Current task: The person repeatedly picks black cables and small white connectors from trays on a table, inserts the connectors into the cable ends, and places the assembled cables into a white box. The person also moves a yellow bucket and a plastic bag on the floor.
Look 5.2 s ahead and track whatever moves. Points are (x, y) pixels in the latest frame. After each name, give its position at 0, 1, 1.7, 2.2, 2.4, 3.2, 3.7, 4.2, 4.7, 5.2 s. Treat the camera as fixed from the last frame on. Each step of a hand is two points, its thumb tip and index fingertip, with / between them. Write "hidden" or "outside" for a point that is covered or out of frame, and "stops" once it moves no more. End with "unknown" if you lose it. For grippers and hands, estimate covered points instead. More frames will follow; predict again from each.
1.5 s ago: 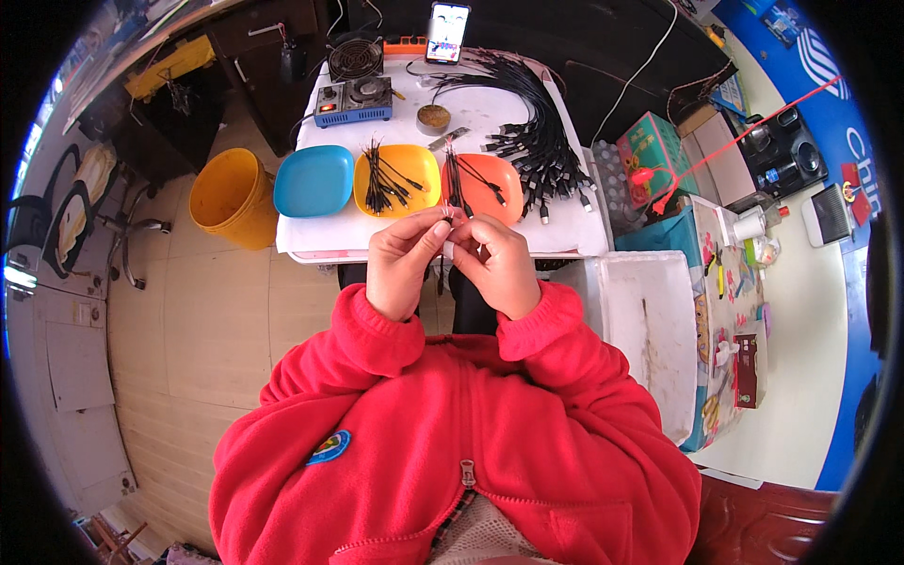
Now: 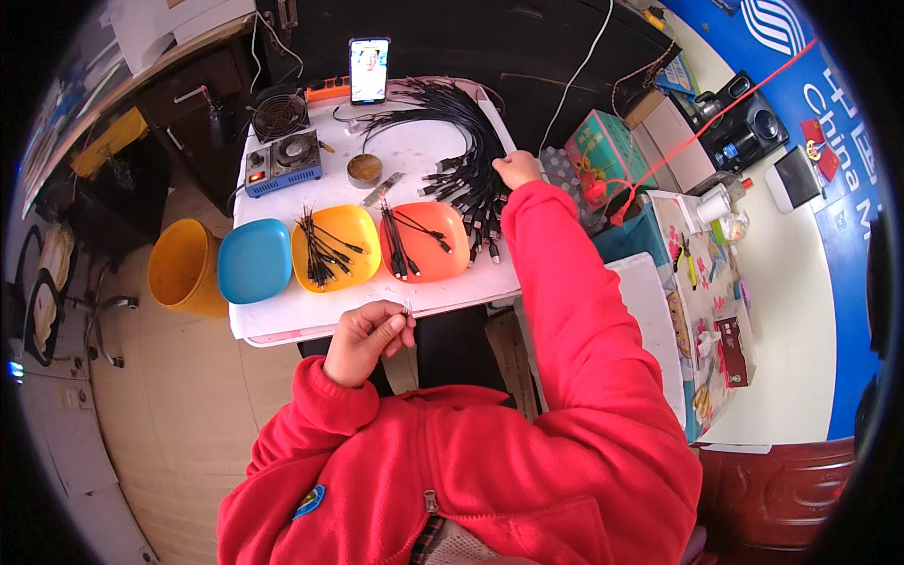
black cable assembly with stripped wire ends: (405, 314) (393, 404) (378, 404) (400, 363) (404, 357) (395, 344) (400, 335) (408, 345) stops
left hand: (399, 317)/(411, 324) (395, 426)/(410, 430) (367, 433)/(383, 441) (393, 373)/(407, 378) (394, 367)/(410, 371) (383, 350)/(396, 340) (390, 342)/(405, 334) (396, 351)/(412, 348) (401, 348)/(418, 339) (400, 349)/(407, 351)
right hand: (493, 160)/(502, 167) (441, 343)/(426, 331) (405, 349)/(395, 327) (459, 342)/(452, 327) (453, 345)/(449, 326) (418, 339)/(406, 327) (417, 341)/(415, 324) (419, 335)/(410, 324) (419, 329)/(416, 325) (408, 333)/(429, 331)

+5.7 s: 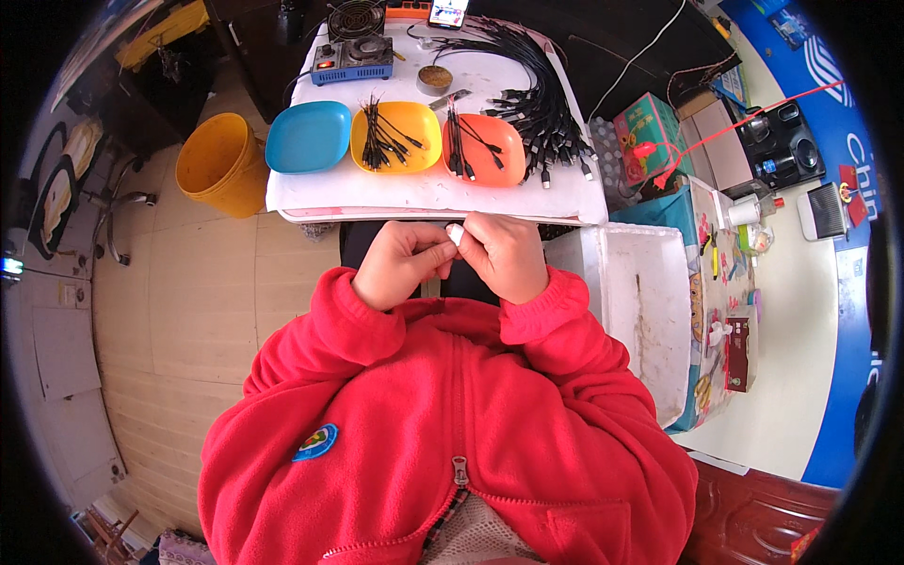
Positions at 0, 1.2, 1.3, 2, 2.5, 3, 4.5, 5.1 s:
black cable assembly with stripped wire ends: (451, 240) (461, 256) (466, 250) (469, 248) (468, 248) (468, 253) (471, 266) (457, 260)
left hand: (451, 248)/(457, 258) (447, 263)/(451, 258) (446, 265)/(456, 247) (453, 263)/(459, 246) (455, 257)/(460, 254) (458, 259)/(463, 266) (456, 270)/(465, 277) (445, 258)/(454, 259)
right hand: (453, 232)/(476, 234) (476, 259)/(476, 250) (477, 254)/(478, 251) (481, 254)/(485, 248) (485, 254)/(489, 241) (492, 259)/(491, 245) (487, 266)/(485, 249) (497, 254)/(499, 231)

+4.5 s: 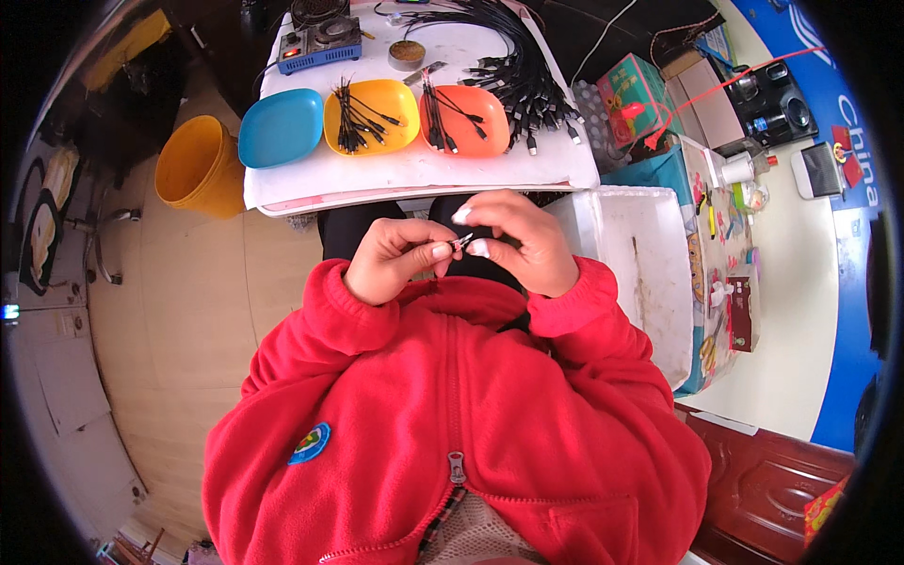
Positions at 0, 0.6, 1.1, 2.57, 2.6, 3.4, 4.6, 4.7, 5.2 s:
black cable assembly with stripped wire ends: (460, 243) (445, 239) (456, 249) (453, 230) (452, 230) (455, 226) (299, 216) (300, 216) (312, 204)
left hand: (445, 249)/(455, 255) (432, 237)/(442, 237) (443, 247)/(452, 247) (437, 237)/(444, 223) (438, 237)/(444, 222) (438, 229)/(451, 220) (392, 57)/(391, 58) (391, 56)/(391, 59) (392, 51)/(388, 50)
right hand: (477, 242)/(473, 224) (486, 228)/(487, 204) (476, 249)/(475, 241) (475, 234)/(474, 219) (474, 232)/(473, 219) (466, 224)/(466, 211) (434, 244)/(426, 242) stops

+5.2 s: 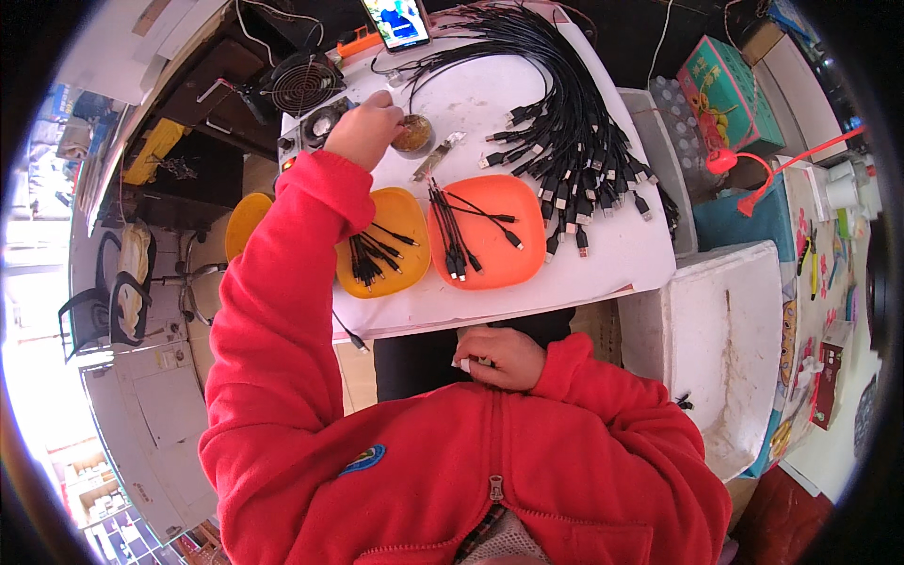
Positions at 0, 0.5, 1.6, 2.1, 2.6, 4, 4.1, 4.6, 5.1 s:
black cable assembly with stripped wire ends: (347, 331) (321, 317) (318, 316) (315, 294) (743, 472) hidden hidden hidden hidden
yellow bucket: (246, 223) (246, 223) (246, 223) (246, 223) (246, 223) (246, 223) (246, 223) (246, 223) (250, 251)
left hand: (396, 128)/(393, 127) (306, 136)/(303, 130) (308, 127)/(307, 126) (312, 302)/(304, 295) (451, 430)/(469, 395) (420, 364)/(433, 355) (418, 370)/(432, 361) (299, 317)/(305, 317) (279, 255)/(286, 259)
right hand: (467, 368)/(463, 363) (462, 363)/(459, 358) (463, 365)/(459, 360) (442, 378)/(429, 348) (719, 492)/(715, 455) (500, 201)/(513, 194) (502, 204)/(517, 201) (572, 259)/(574, 255) (553, 350)/(562, 358)

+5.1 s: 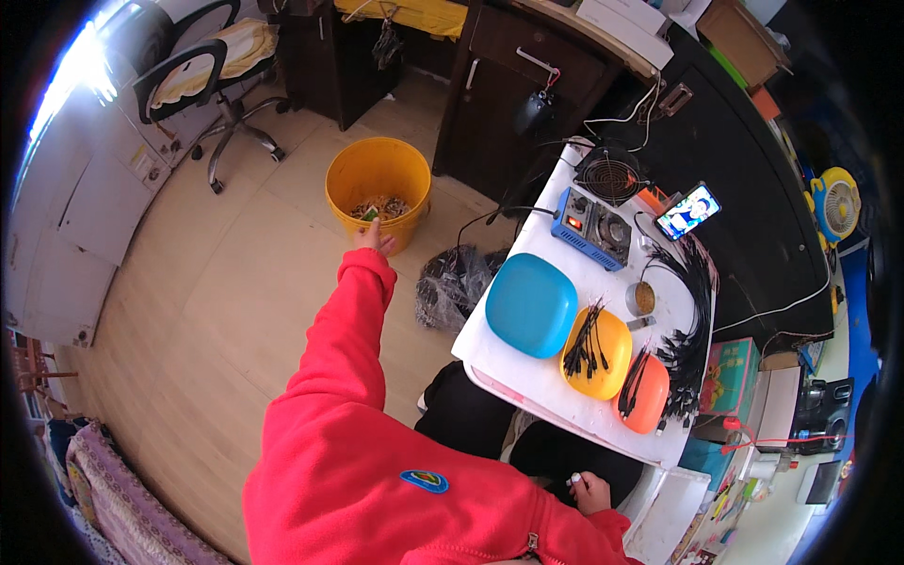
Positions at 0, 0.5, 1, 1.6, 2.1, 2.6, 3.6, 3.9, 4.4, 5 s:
yellow bucket: (379, 194) (372, 196) (339, 104) (311, 91) (345, 176) (379, 193) (399, 142) stops
clear plastic bag of cables: (452, 287) (452, 287) (452, 287) (452, 287) (452, 287) (452, 287) (451, 287) (449, 281) (453, 263) (439, 257)
left hand: (376, 217)/(369, 224) (353, 208)/(352, 209) (293, 101)/(299, 106) (254, 99)/(265, 101) (318, 174)/(315, 176) (352, 217)/(345, 220) (400, 268)/(411, 275) (408, 270)/(410, 266) (446, 275)/(442, 266) (443, 270)/(437, 266)
right hand: (574, 476)/(571, 484) (568, 475)/(569, 475) (562, 466)/(563, 465) (561, 464)/(562, 462) (563, 472)/(564, 470) (565, 481)/(567, 479) (568, 489)/(571, 487) (565, 488)/(567, 485) (554, 488)/(556, 485) (554, 494)/(552, 493)

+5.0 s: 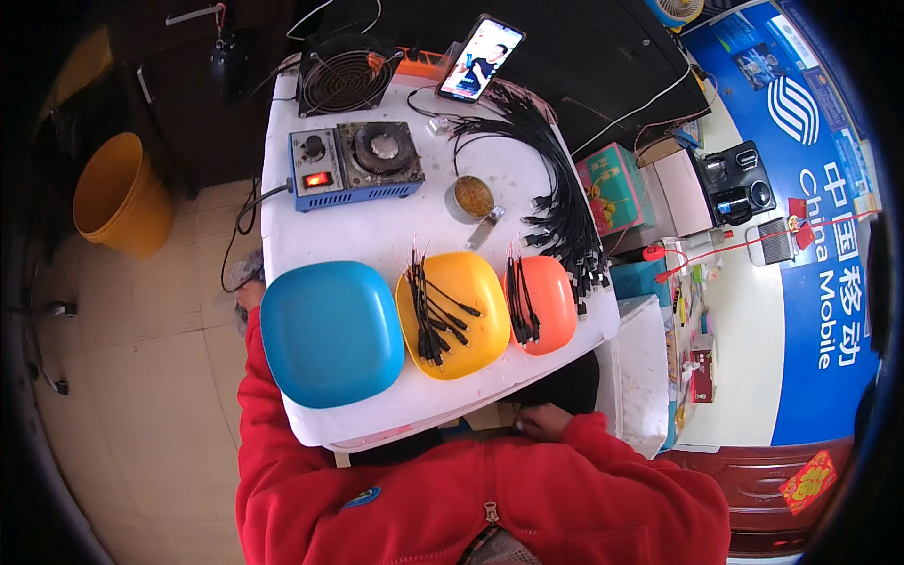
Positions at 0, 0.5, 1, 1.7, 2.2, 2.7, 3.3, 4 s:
clear plastic bag of cables: (249, 275) (250, 282) (248, 282) (272, 301) (275, 303) (280, 293) (276, 294) (248, 276)
left hand: (262, 283)/(255, 283) (262, 292)/(257, 294) (257, 292)/(251, 291) (258, 297)/(239, 289) (283, 306)/(265, 303) (276, 296)/(266, 295) (285, 314)/(264, 303) (259, 330)/(240, 318)
right hand: (521, 428)/(518, 424) (523, 136)/(488, 112) (525, 96)/(494, 70) (608, 226)/(598, 196) (611, 296)/(596, 281) (597, 313)/(582, 299) (577, 331)/(561, 316) (563, 354)/(553, 345)

